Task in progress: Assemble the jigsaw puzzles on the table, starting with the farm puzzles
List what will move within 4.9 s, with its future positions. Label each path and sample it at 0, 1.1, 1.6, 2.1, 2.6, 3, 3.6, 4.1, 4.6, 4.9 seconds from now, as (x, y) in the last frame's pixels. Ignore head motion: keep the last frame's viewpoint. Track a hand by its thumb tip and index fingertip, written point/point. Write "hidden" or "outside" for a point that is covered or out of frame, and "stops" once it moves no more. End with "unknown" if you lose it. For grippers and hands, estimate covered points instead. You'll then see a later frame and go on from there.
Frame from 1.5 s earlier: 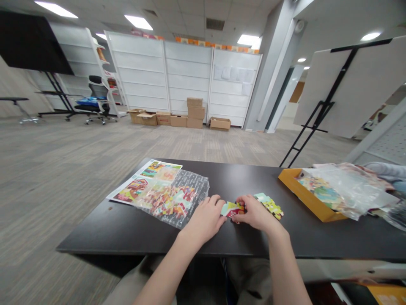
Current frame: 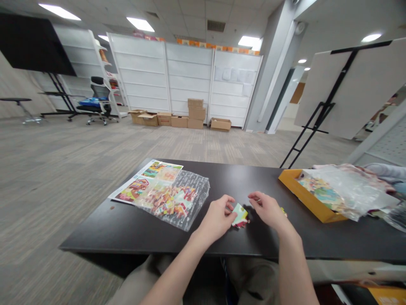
stack of green and yellow puzzle pieces: (283, 212) (283, 212) (267, 203) (254, 201) (250, 201) (241, 204) (221, 197) (168, 196) hidden hidden
green and red puzzle section: (240, 215) (270, 201) hidden hidden hidden hidden hidden hidden hidden hidden
left hand: (233, 214)/(235, 204) (235, 214)/(234, 198) (236, 211)/(236, 198) (228, 207)/(229, 197) (196, 203)/(196, 192) (187, 196)/(188, 188) (197, 197)/(200, 191) (196, 200)/(200, 192) (197, 199)/(199, 191) (203, 200)/(206, 192)
right hand: (251, 200)/(247, 200) (274, 196)/(276, 196) (265, 200)/(271, 203) (250, 201)/(256, 196) (250, 200)/(253, 196) (244, 200)/(246, 193) (227, 193)/(231, 186) (189, 194)/(187, 191) (250, 198)/(255, 194) (244, 200)/(247, 193)

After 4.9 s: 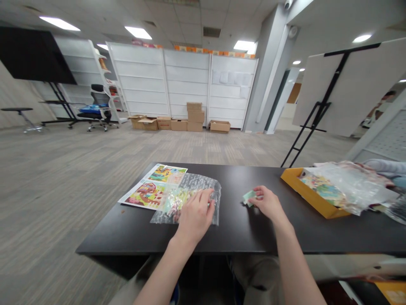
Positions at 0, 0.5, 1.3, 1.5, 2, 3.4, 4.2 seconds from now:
clear printed plastic bag of puzzle pieces: (187, 197) (184, 197) (188, 195) (192, 192) (218, 192) (262, 194) (243, 179)
yellow puzzle box with white lid: (314, 195) (314, 195) (314, 195) (314, 195) (314, 195) (314, 195) (299, 191)
pale green puzzle piece: (249, 197) (214, 195) hidden hidden hidden hidden hidden
left hand: (211, 200)/(213, 193) (209, 200)/(212, 193) (204, 212)/(211, 207) (210, 199)/(217, 195) (239, 206)/(244, 187) (245, 193)/(248, 192) (223, 184)/(230, 180)
right hand: (249, 199)/(252, 193) (214, 190)/(218, 194) (226, 203)/(226, 206) (219, 209)/(216, 206) (243, 184)/(234, 186) (295, 166)/(270, 169) (312, 205)/(308, 204)

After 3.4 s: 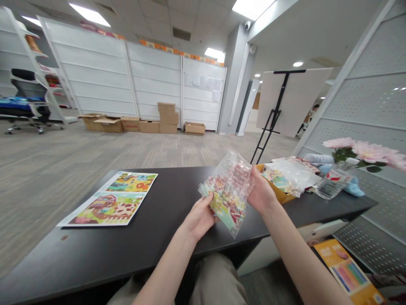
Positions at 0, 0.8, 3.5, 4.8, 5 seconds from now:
clear printed plastic bag of puzzle pieces: (228, 191) (210, 180) (225, 185) (289, 181) (287, 180)
yellow puzzle box with white lid: (274, 184) (261, 184) (203, 177) (205, 187) (192, 188)
left hand: (215, 193)/(218, 191) (194, 186)/(201, 181) (210, 187)/(210, 180) (222, 201)/(215, 207) (218, 203)/(211, 207)
right hand: (253, 164)/(235, 168) (271, 195)/(268, 194) (283, 172)/(274, 172) (294, 181)/(304, 180) (284, 176)/(296, 169)

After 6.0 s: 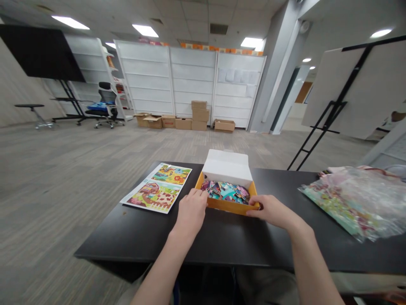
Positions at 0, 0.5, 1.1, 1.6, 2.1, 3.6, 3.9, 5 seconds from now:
yellow puzzle box with white lid: (226, 189) (204, 172) (197, 178) (195, 178) (195, 178) stops
small bunch of blue and purple puzzle pieces: hidden hidden hidden (208, 175) (213, 163) (256, 199) stops
left hand: (204, 203)/(206, 200) (185, 192)/(188, 190) (181, 196)/(183, 191) (179, 196)/(184, 191) (180, 195)/(185, 188) (183, 176)/(182, 174) (195, 185)/(198, 173) (206, 181)/(196, 176)
right hand: (248, 212)/(250, 211) (231, 191)/(228, 189) (211, 181)/(213, 177) (211, 178)/(207, 175) (218, 165)/(216, 162) (255, 196)/(254, 195) (258, 193)/(256, 193) (251, 195)/(248, 195)

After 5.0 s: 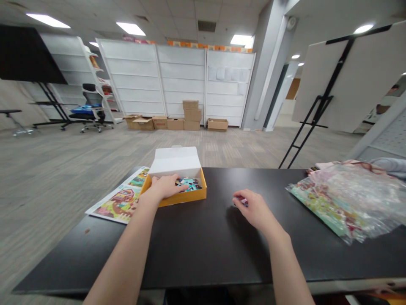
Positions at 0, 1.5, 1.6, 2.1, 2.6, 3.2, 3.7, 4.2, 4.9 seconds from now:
large handful of teal and multicolored puzzle pieces: hidden hidden hidden hidden (184, 185) (185, 184) (183, 178) (180, 163) (229, 217)
left hand: (187, 186)/(179, 180) (188, 186)/(179, 182) (188, 182)/(179, 183) (190, 188)/(180, 184) (189, 192)/(183, 183) (185, 193)/(185, 180) (185, 184)/(182, 175) (183, 169)/(179, 157) (232, 225)/(232, 202)
right hand: (235, 199)/(232, 199) (234, 202)/(232, 201) (233, 202)/(231, 201) (233, 202)/(230, 202) (233, 202)/(231, 202) (233, 203)/(231, 202) (236, 202)/(234, 201) (244, 199)/(241, 199) (247, 195)/(244, 194)

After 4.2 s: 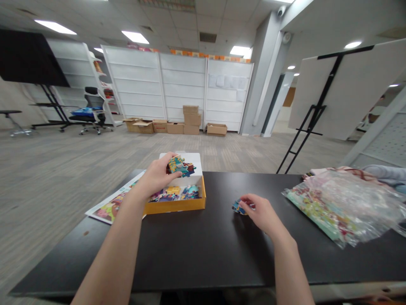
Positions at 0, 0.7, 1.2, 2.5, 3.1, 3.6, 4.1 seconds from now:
small bunch of blue and purple puzzle pieces: (241, 207) (244, 205) (246, 206) (245, 209) (252, 204) (250, 201) (248, 200)
large handful of teal and multicolored puzzle pieces: (181, 167) (227, 220) (234, 217) (229, 220) (238, 207) (234, 208) (234, 208)
yellow-orange puzzle piece: hidden (238, 269) (238, 269) (232, 237) hidden hidden hidden
left hand: (183, 173)/(180, 161) (230, 228)/(230, 206) (235, 220)/(237, 208) (230, 250)/(237, 229) (241, 225)/(242, 216) (176, 184)/(178, 184) (175, 196)/(173, 190)

